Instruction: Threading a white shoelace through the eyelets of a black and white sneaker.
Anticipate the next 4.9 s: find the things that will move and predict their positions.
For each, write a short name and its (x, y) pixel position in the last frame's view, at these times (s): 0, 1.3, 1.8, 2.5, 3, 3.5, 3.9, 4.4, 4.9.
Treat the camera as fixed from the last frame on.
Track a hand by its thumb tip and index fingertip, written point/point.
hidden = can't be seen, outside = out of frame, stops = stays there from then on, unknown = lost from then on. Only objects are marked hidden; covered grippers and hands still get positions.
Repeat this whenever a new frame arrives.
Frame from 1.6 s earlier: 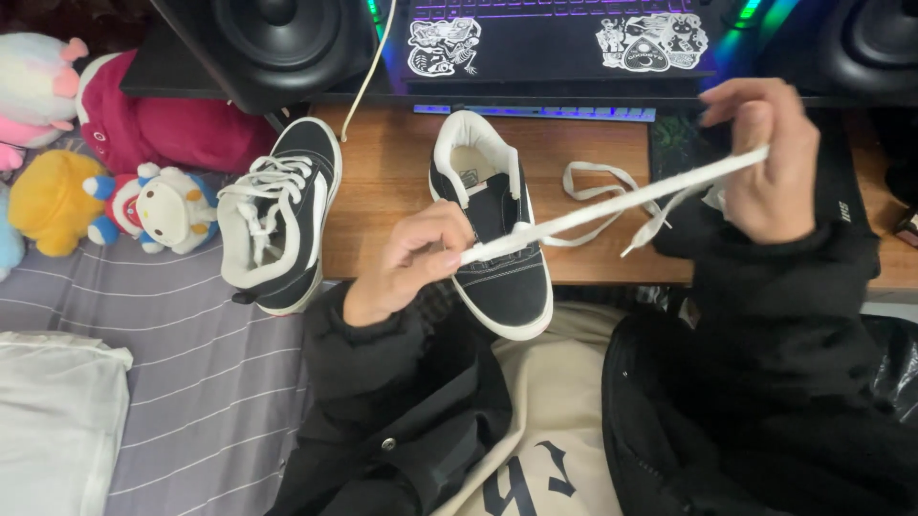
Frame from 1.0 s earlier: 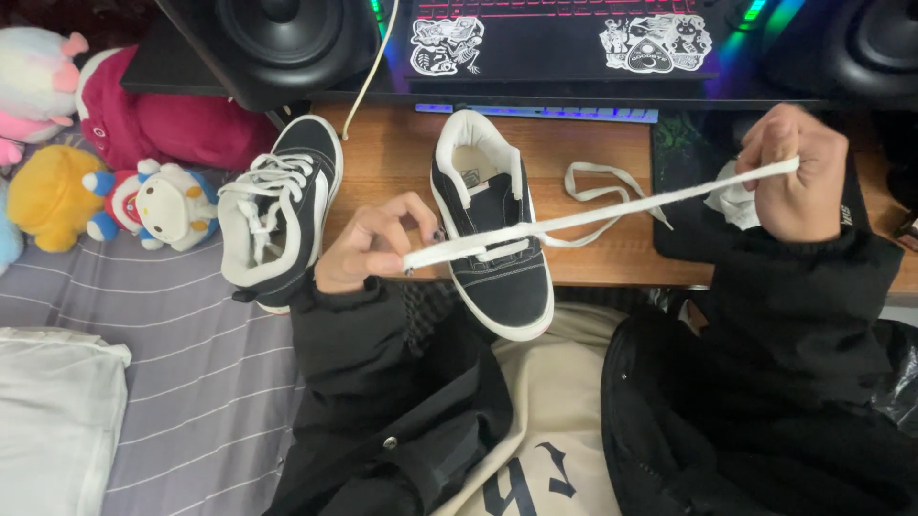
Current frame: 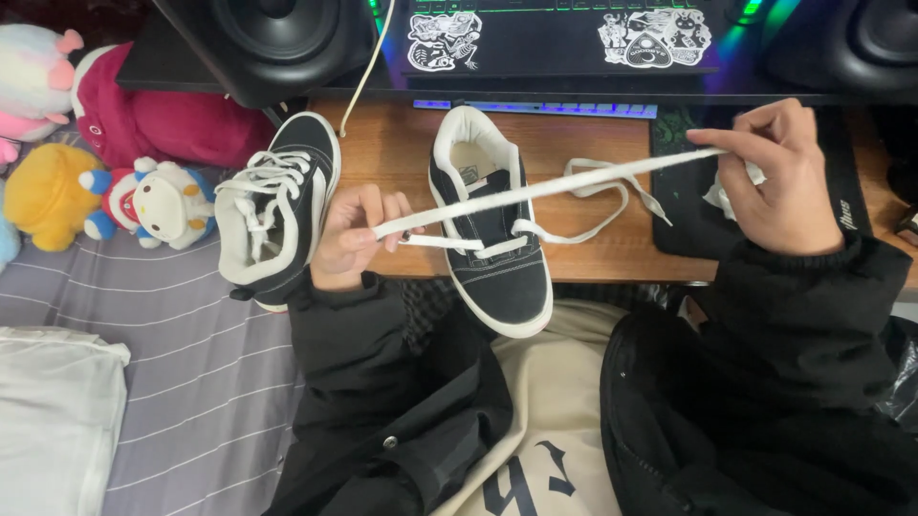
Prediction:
white shoelace: (545, 189) (548, 189) (564, 225) (545, 236) (540, 235) (542, 239) (544, 240) (552, 242) (545, 237)
left hand: (381, 233)/(376, 236) (377, 246)/(373, 225) (485, 198)/(489, 196) (508, 204)/(506, 205) (518, 218)/(512, 214) (509, 216)/(504, 220) (516, 220)/(510, 211) (503, 215)/(491, 222) (467, 209)/(459, 227)
right hand: (732, 146)/(696, 131) (780, 103)/(775, 97) (649, 172)/(649, 189) (530, 206)/(542, 195) (522, 210)/(537, 198) (543, 198)/(540, 199) (550, 195)/(544, 199) (566, 189)/(543, 196) (587, 180)/(541, 195)

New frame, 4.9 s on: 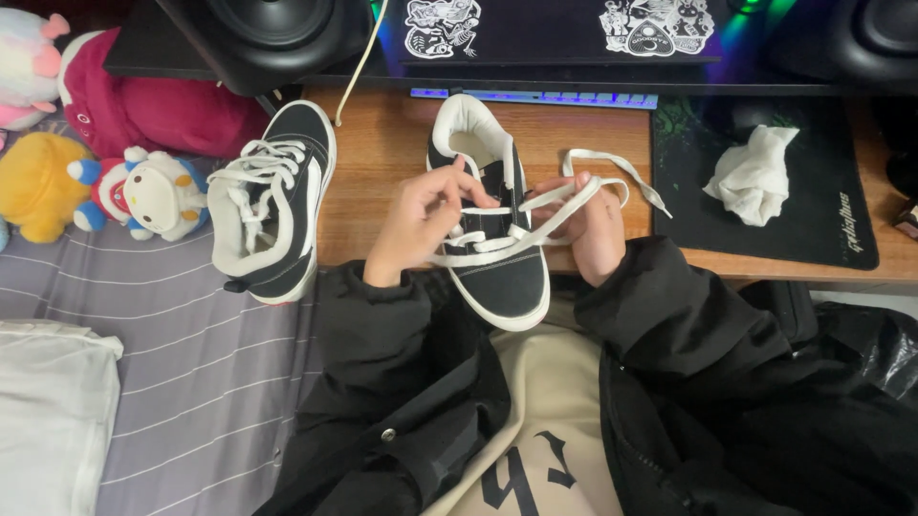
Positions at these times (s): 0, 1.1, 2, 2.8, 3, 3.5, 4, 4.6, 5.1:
black and white sneaker: (489, 212) (481, 211) (472, 209) (528, 197) stops
white shoelace: (542, 232) (537, 219) (544, 239) (587, 231) (588, 232) (573, 206) (566, 203) stops
left hand: (464, 203)/(456, 222) (473, 196)/(463, 212) (394, 174)/(402, 188) (536, 199)/(524, 171) (533, 193)/(526, 193) (492, 187)/(498, 189) (460, 171)/(458, 185) (550, 194)/(544, 186) (534, 185)/(530, 195)
right hand: (585, 174)/(539, 189) (601, 174)/(527, 193) (633, 162)/(524, 181) (650, 153)/(582, 141) (653, 151)/(586, 141) (664, 137)/(596, 139) (640, 147)/(608, 162) (644, 174)/(613, 170) (623, 169)/(610, 171)

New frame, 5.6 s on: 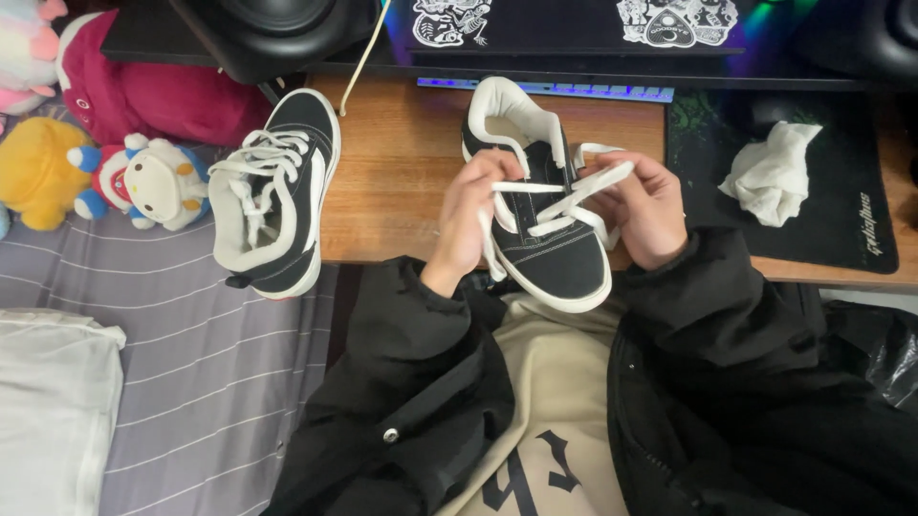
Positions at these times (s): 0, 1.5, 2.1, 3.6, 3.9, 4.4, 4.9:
black and white sneaker: (535, 195) (536, 194) (534, 195) (530, 196) (528, 195) (517, 201) (518, 200)
white shoelace: (571, 201) (564, 201) (568, 205) (568, 208) (559, 206) (544, 214) (542, 214)
left hand: (493, 178)/(501, 194) (528, 201)/(502, 204) (547, 193)/(535, 170) (541, 196)/(537, 206) (538, 207)/(528, 213) (507, 205)/(492, 213) (460, 210)/(467, 181)
right hand: (609, 165)/(598, 160) (588, 179)/(592, 165) (593, 185)/(602, 187) (574, 192)/(585, 177) (575, 191)/(577, 173) (561, 203)/(562, 187) (611, 186)/(626, 164)

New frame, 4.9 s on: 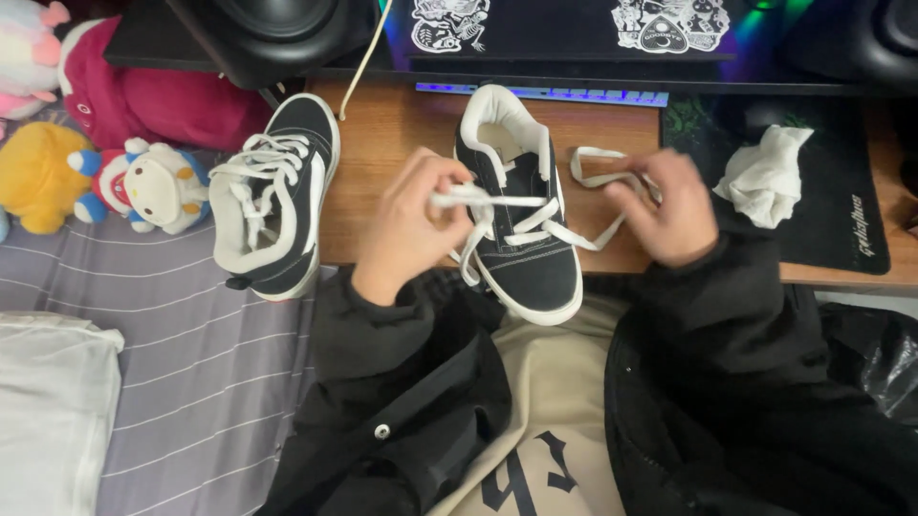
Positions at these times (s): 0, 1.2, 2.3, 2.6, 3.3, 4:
white shoelace: (541, 216) (543, 215) (546, 214) (530, 215) (516, 225) (506, 234)
left hand: (459, 213)/(466, 184) (407, 154)/(404, 143) (526, 195)/(535, 168) (514, 225)/(528, 206) (473, 221)/(487, 218) (474, 221)/(483, 216)
right hand: (609, 188)/(624, 166) (727, 169)/(734, 161) (604, 203)/(645, 174) (531, 242)/(554, 219) (546, 207)/(540, 197) (515, 219)/(509, 211)

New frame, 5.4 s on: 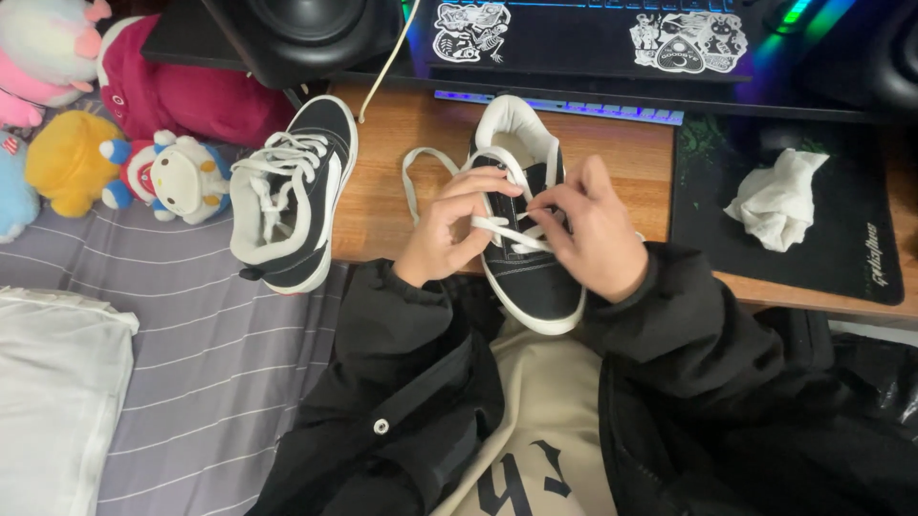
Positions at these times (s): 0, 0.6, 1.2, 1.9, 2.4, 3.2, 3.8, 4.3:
black and white sneaker: (528, 215) (561, 208) (561, 210) (559, 210) (555, 207) stops
white shoelace: (516, 235) (543, 234) (527, 217) (523, 220) (493, 234) (518, 252) (519, 234) (521, 230)
left hand: (495, 226)/(489, 238) (485, 220)/(466, 232) (395, 213)/(392, 217) (430, 199)/(426, 220) (452, 210)/(451, 246) (502, 263)/(508, 252) (459, 237)/(454, 259) (442, 225)/(445, 252)
right hand: (535, 208)/(535, 208) (642, 167)/(638, 162) (638, 168)/(636, 163) (637, 178)/(632, 174) (525, 250)/(515, 216) (538, 251)/(536, 276) (575, 214)/(574, 208) (584, 195)/(585, 200)

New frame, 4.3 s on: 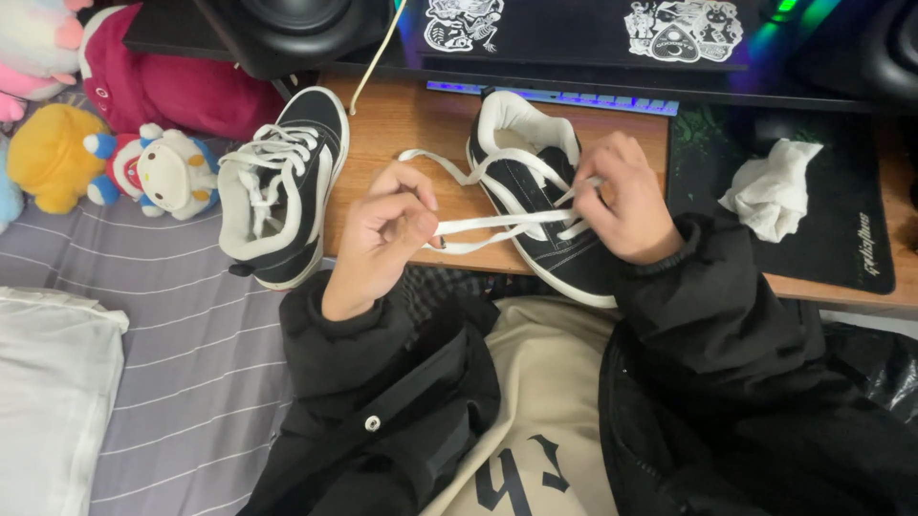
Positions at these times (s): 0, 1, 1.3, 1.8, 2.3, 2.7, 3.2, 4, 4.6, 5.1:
white shoelace: (516, 219) (516, 212) (516, 210) (533, 223) (527, 223) (532, 222) (532, 222) (532, 224) (532, 220) (536, 215)
left hand: (436, 215)/(440, 242) (435, 193)/(453, 220) (446, 187)/(462, 213) (474, 178)/(492, 198) (474, 182)/(492, 209) (481, 181)/(500, 197) (487, 192)/(502, 180) (475, 239)/(506, 215) (491, 209)/(507, 206) (512, 208)/(519, 175)
right hand: (579, 184)/(581, 189) (559, 201)/(563, 199) (574, 186)/(577, 192) (595, 182)/(586, 181) (559, 205)/(560, 201) (585, 186)/(586, 189) (570, 199)/(562, 177) (574, 185)/(575, 183) (579, 179)/(578, 174) (561, 194)/(566, 190)

